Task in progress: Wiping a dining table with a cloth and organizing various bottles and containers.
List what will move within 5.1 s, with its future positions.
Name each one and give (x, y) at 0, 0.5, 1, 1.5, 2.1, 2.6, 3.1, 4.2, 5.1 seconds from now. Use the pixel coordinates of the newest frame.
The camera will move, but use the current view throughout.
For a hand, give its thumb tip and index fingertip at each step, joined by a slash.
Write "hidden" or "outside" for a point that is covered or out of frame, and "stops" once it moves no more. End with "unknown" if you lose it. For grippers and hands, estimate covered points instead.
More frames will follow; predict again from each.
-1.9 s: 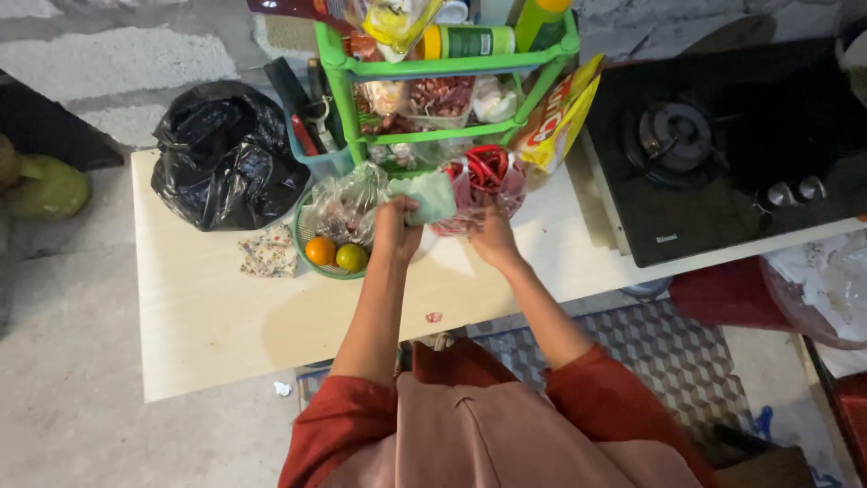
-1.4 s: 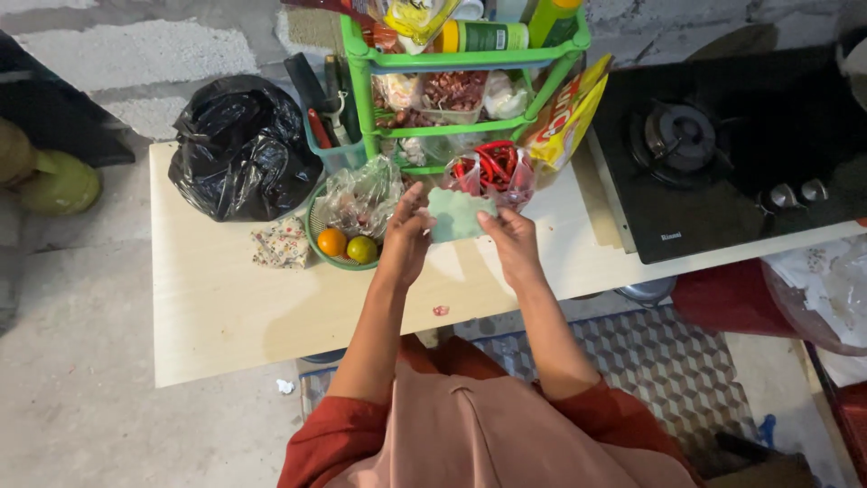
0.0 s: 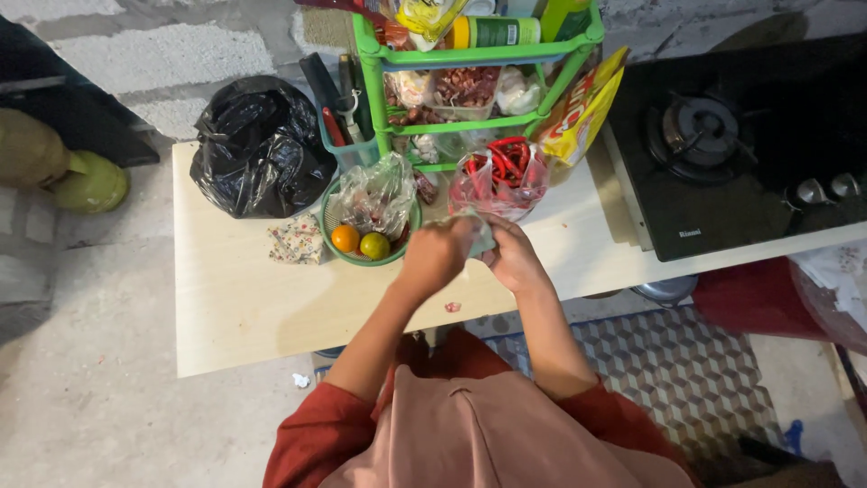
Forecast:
pale green plastic bag: (478, 236) (484, 208) (445, 97) (416, 109) hidden hidden hidden hidden hidden
left hand: (468, 237)/(474, 228) (477, 241)/(472, 205) (433, 119)/(430, 87) (461, 166)/(449, 128) (683, 441)/(687, 444) outside outside outside outside
right hand: (487, 227)/(475, 214) (488, 213)/(479, 208) (511, 221)/(496, 215) (527, 247)/(518, 240) (679, 472)/(662, 452) outside outside outside outside

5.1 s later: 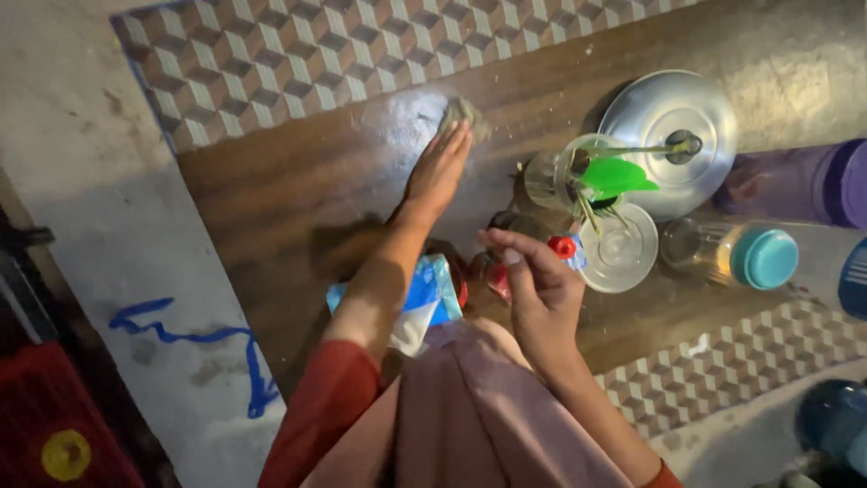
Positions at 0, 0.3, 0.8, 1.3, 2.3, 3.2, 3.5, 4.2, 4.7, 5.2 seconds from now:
gray-green wiping cloth: (463, 119) (430, 125) (472, 86) (302, 156) (354, 251) (301, 238) (357, 339) (853, 437) (691, 311) (671, 255)
blue tissue pack: (413, 298) (413, 298) (413, 298) (413, 298) (423, 212) (411, 204) stops
red chili pepper: (462, 290) (462, 290) (462, 290) (462, 290) (462, 290) (443, 279) (534, 362) outside outside outside
left hand: (450, 157)/(462, 130) (422, 156)/(428, 128) (462, 112)/(472, 83) (322, 157)/(314, 134) (338, 277)/(364, 259) (297, 247)/(310, 233) (324, 312)/(350, 284) (829, 410)/(863, 393) (697, 300)/(709, 242) (704, 280)/(726, 195)
right hand: (510, 252)/(496, 236) (524, 255)/(507, 240) (550, 254)/(531, 238) (486, 285)/(468, 276) (470, 231)/(467, 211) (461, 290)/(466, 274) (503, 352)/(510, 341) outside (862, 466)/(847, 452) (843, 359)/(836, 352)

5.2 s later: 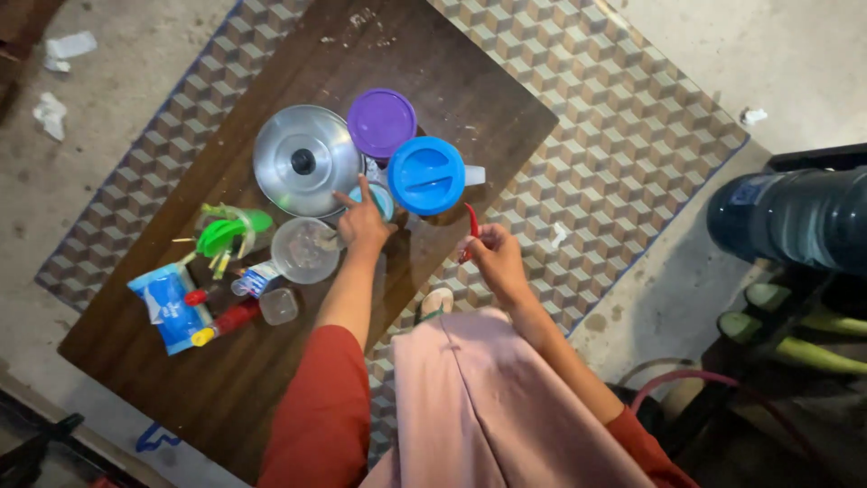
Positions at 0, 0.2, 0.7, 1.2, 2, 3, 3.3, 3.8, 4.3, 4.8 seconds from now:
gray-green wiping cloth: (329, 241) (333, 247) (358, 303) hidden hidden outside outside outside outside outside
red chili pepper: (473, 225) (484, 224) (526, 236) (789, 305) outside outside hidden hidden hidden hidden
clear jar with teal lid: (374, 203) (375, 211) (426, 261) (678, 317) outside outside outside outside hidden hidden
left hand: (397, 231)/(357, 173) (393, 234)/(361, 185) (427, 285)/(389, 241) (624, 375)/(679, 261) outside outside outside outside outside outside
right hand: (467, 242)/(471, 237) (481, 238)/(480, 236) (516, 248)/(517, 243) (753, 297)/(734, 290) outside outside outside outside outside outside/(847, 422)

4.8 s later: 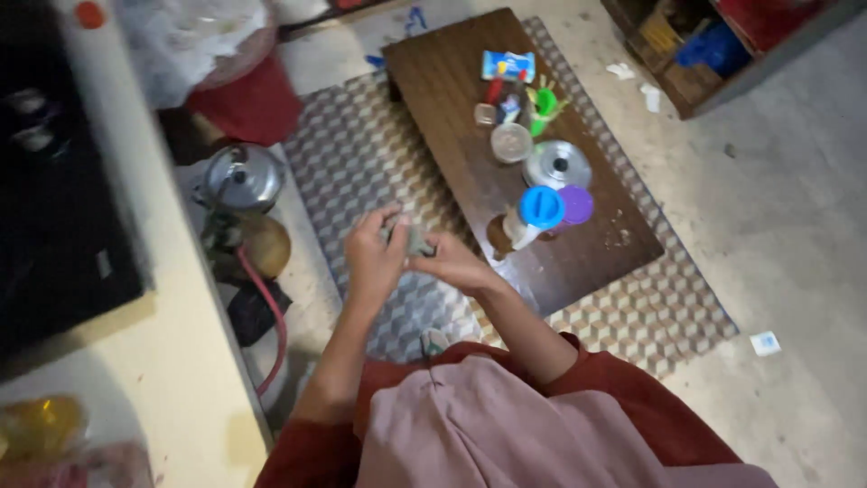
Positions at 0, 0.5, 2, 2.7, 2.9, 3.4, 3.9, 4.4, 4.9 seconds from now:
gray-green wiping cloth: (413, 241) (438, 166) (477, 113) (490, 196) (483, 201) (487, 208) (476, 195) (469, 192) (466, 168)
small square clear container: (485, 115) (485, 115) (485, 115) (483, 123) (482, 123) (512, 138) stops
left hand: (404, 222)/(396, 211) (426, 140)/(425, 140) (494, 107)/(495, 108) (469, 141)/(482, 126) (471, 138)/(481, 126) (497, 151)/(515, 139) (478, 142)/(484, 141) (469, 176)/(475, 177) (463, 154)/(458, 152)
right hand: (408, 269)/(409, 265) (433, 170)/(430, 167) (470, 109)/(478, 121) (487, 195)/(492, 203) (480, 203)/(483, 210) (485, 209)/(490, 213) (466, 201)/(472, 205) (472, 207)/(479, 205) (466, 182)/(470, 180)

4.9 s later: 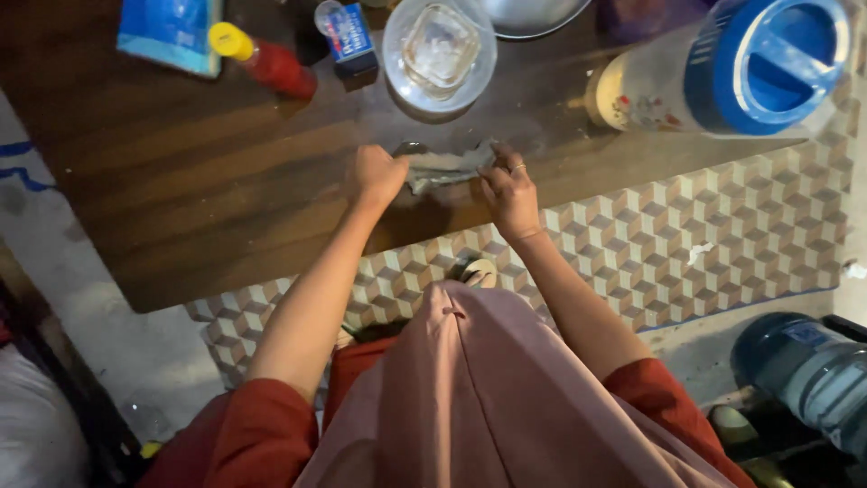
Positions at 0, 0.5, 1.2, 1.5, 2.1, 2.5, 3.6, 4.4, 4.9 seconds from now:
gray-green wiping cloth: (444, 165) (426, 156) (440, 162) (427, 153) (425, 159) (395, 125) (401, 135) (353, 124) (417, 143)
left hand: (404, 160)/(391, 167) (363, 171)/(352, 154) (335, 173)/(329, 167) (342, 180)/(336, 174) (328, 175)/(326, 168) (320, 184)/(319, 160) (323, 192)/(328, 195) (317, 197)/(310, 158) (318, 196)/(310, 156)
right hand: (483, 179)/(484, 170) (410, 188)/(413, 144) (437, 203)/(420, 171) (414, 184)/(404, 149) (417, 204)/(398, 171) (397, 176)/(374, 135) (392, 161)/(394, 135) (354, 167)/(336, 141) (418, 189)/(403, 165)

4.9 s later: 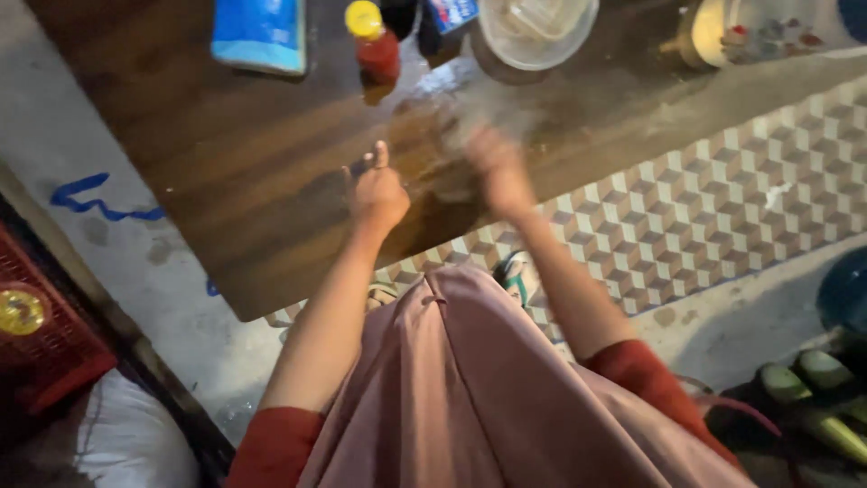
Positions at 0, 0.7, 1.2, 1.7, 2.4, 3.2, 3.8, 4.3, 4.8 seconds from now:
gray-green wiping cloth: (488, 119) (529, 135) (562, 152) (600, 121) (391, 140) (280, 101) (423, 123) (413, 156) (326, 194)
left hand: (395, 187)/(381, 148) (428, 169)/(421, 168) (516, 149)/(515, 142) (452, 157)/(453, 151) (307, 188)/(310, 181) (179, 218)/(179, 208) (233, 226)/(233, 217) (242, 234)/(241, 226) (265, 229)/(267, 220)
right hand: (492, 167)/(475, 144) (542, 152)/(530, 129) (572, 187)/(552, 162) (600, 154)/(598, 127) (394, 173)/(385, 139) (302, 147)/(265, 111) (414, 165)/(399, 126) (434, 198)/(416, 162) (357, 221)/(328, 205)

